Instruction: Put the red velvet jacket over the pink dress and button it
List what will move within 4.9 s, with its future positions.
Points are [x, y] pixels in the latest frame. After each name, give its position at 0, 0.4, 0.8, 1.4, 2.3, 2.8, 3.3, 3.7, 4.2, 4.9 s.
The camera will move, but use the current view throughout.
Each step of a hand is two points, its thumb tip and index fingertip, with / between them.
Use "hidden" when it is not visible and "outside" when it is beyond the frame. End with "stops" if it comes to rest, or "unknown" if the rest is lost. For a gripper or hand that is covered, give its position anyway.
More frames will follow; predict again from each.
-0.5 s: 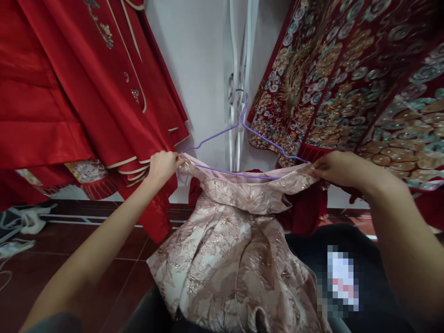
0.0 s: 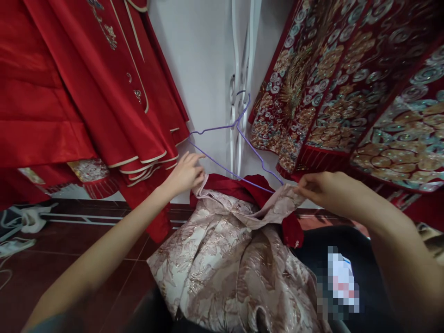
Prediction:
pink brocade dress: [234, 254] [233, 255] [238, 253] [238, 249] [237, 244] [237, 244] [235, 241] [239, 242] [236, 261] [236, 261]
red velvet jacket: [246, 189] [246, 189] [246, 189] [246, 189] [246, 189] [246, 189] [197, 194] [192, 183] [230, 154] [245, 156]
purple wire hanger: [234, 143] [234, 143] [238, 144] [242, 144] [244, 142] [243, 143] [243, 142] [244, 141] [243, 125] [243, 125]
left hand: [203, 174]/[201, 176] [216, 176]/[214, 178] [223, 180]/[222, 183] [233, 177]/[235, 182] [176, 159]/[179, 160] [203, 144]/[205, 145] [201, 184]/[200, 180] [195, 160]/[196, 156] [213, 110]/[206, 114] [194, 139]/[186, 135]
right hand: [296, 190]/[300, 193] [307, 196]/[310, 199] [298, 167]/[299, 169] [276, 142]/[277, 141] [279, 143]/[278, 145] [290, 148]/[288, 151] [291, 151]/[288, 154] [290, 149]/[289, 154] [291, 148]/[282, 161] [299, 147]/[294, 149]

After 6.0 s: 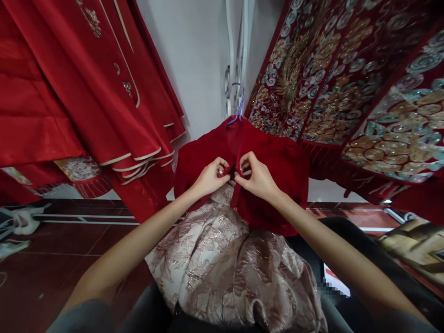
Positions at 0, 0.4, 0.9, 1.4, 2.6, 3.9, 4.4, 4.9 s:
red velvet jacket: [246, 153] [243, 157] [242, 158] [242, 158] [242, 177] stops
left hand: [230, 176]/[229, 169] [226, 175]/[224, 170] [230, 177]/[230, 174] [231, 177]/[232, 177] [219, 194]/[220, 184] [230, 209]/[234, 192] [209, 192]/[208, 187] [205, 191]/[210, 185]
right hand: [233, 176]/[238, 167] [234, 174]/[233, 169] [235, 172]/[233, 170] [234, 174]/[237, 168] [249, 197]/[249, 176] [242, 203]/[245, 188] [230, 201]/[224, 197] [220, 191]/[215, 188]

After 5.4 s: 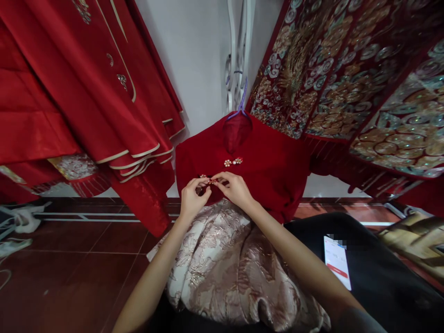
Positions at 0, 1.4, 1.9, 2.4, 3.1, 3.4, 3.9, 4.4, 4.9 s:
left hand: [209, 187]/[210, 180] [199, 208]/[202, 205] [228, 211]/[227, 213] [229, 232]/[229, 228] [228, 214]/[229, 207] [229, 209]/[228, 206] [224, 207]/[227, 205] [225, 211]/[225, 207] [227, 205]/[224, 203]
right hand: [217, 183]/[212, 181] [231, 211]/[232, 206] [255, 198]/[251, 194] [229, 206]/[229, 203] [233, 205]/[232, 203] [232, 205]/[230, 202] [232, 203]/[229, 201] [235, 201]/[234, 198] [229, 206]/[231, 204]

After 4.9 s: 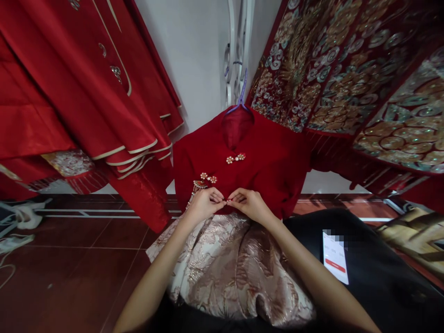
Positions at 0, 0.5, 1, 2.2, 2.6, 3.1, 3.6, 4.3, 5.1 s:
pink brocade dress: [234, 256] [234, 256] [234, 256] [234, 256] [234, 256] [234, 256] [238, 240] [241, 240] [236, 249]
red velvet jacket: [241, 169] [241, 171] [240, 171] [247, 166] [245, 138] [244, 137] [241, 146] [189, 188] [189, 188]
left hand: [225, 202]/[223, 200] [208, 179]/[211, 178] [213, 178]/[216, 177] [239, 156]/[239, 158] [207, 155]/[215, 146] [189, 142]/[200, 125] [183, 140]/[189, 138] [189, 139]/[190, 140] [213, 171]/[211, 174]
right hand: [228, 203]/[230, 200] [235, 217]/[235, 213] [237, 219]/[236, 216] [241, 180]/[241, 172] [247, 168]/[268, 148] [272, 147]/[288, 130] [272, 149]/[286, 145] [300, 138]/[297, 137] [278, 186]/[278, 190]

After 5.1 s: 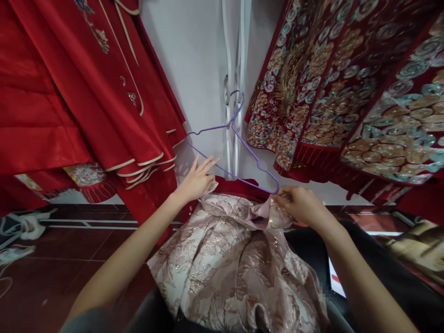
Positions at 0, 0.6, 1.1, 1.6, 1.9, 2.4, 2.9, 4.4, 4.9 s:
pink brocade dress: [236, 257] [234, 257] [235, 249] [234, 245] [238, 247] [235, 248] stops
red velvet jacket: [239, 189] [239, 189] [239, 189] [239, 189] [239, 189] [239, 189] [239, 189] [186, 182] [219, 167]
purple wire hanger: [229, 144] [229, 144] [235, 143] [243, 145] [242, 147] [243, 146] [245, 146] [239, 132] [239, 132]
left hand: [215, 182]/[213, 184] [216, 184]/[215, 187] [226, 175]/[228, 178] [178, 160]/[180, 162] [182, 167]/[184, 168] [178, 168]/[180, 170] [202, 149]/[205, 149] [195, 151]/[193, 148] [204, 140]/[207, 134]
right hand: [276, 196]/[277, 201] [293, 176]/[292, 176] [270, 149]/[269, 150] [283, 147]/[282, 152] [282, 148]/[283, 153] [282, 149]/[284, 154] [283, 152]/[279, 151] unknown

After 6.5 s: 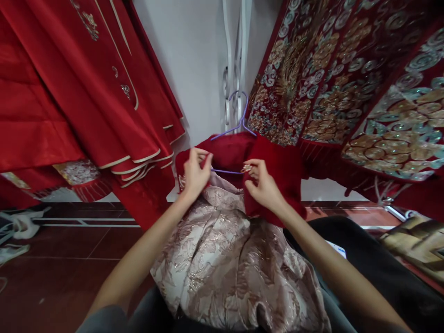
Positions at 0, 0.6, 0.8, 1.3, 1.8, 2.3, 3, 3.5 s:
red velvet jacket: [239, 155] [242, 163] [242, 163] [242, 167] [243, 168] [242, 166] [242, 166] [243, 173]
left hand: [210, 157]/[208, 155] [230, 186]/[226, 170] [226, 181]/[220, 174] [228, 179]/[227, 176] [233, 181]/[232, 176] [233, 182]/[234, 177] [235, 180]/[238, 177] [231, 191]/[233, 180]
right hand: [248, 183]/[247, 165] [248, 181]/[242, 174] [244, 182]/[238, 175] [237, 178]/[230, 174] [237, 179]/[234, 174] [236, 179]/[239, 172] [237, 179]/[238, 170] [228, 204]/[241, 184]

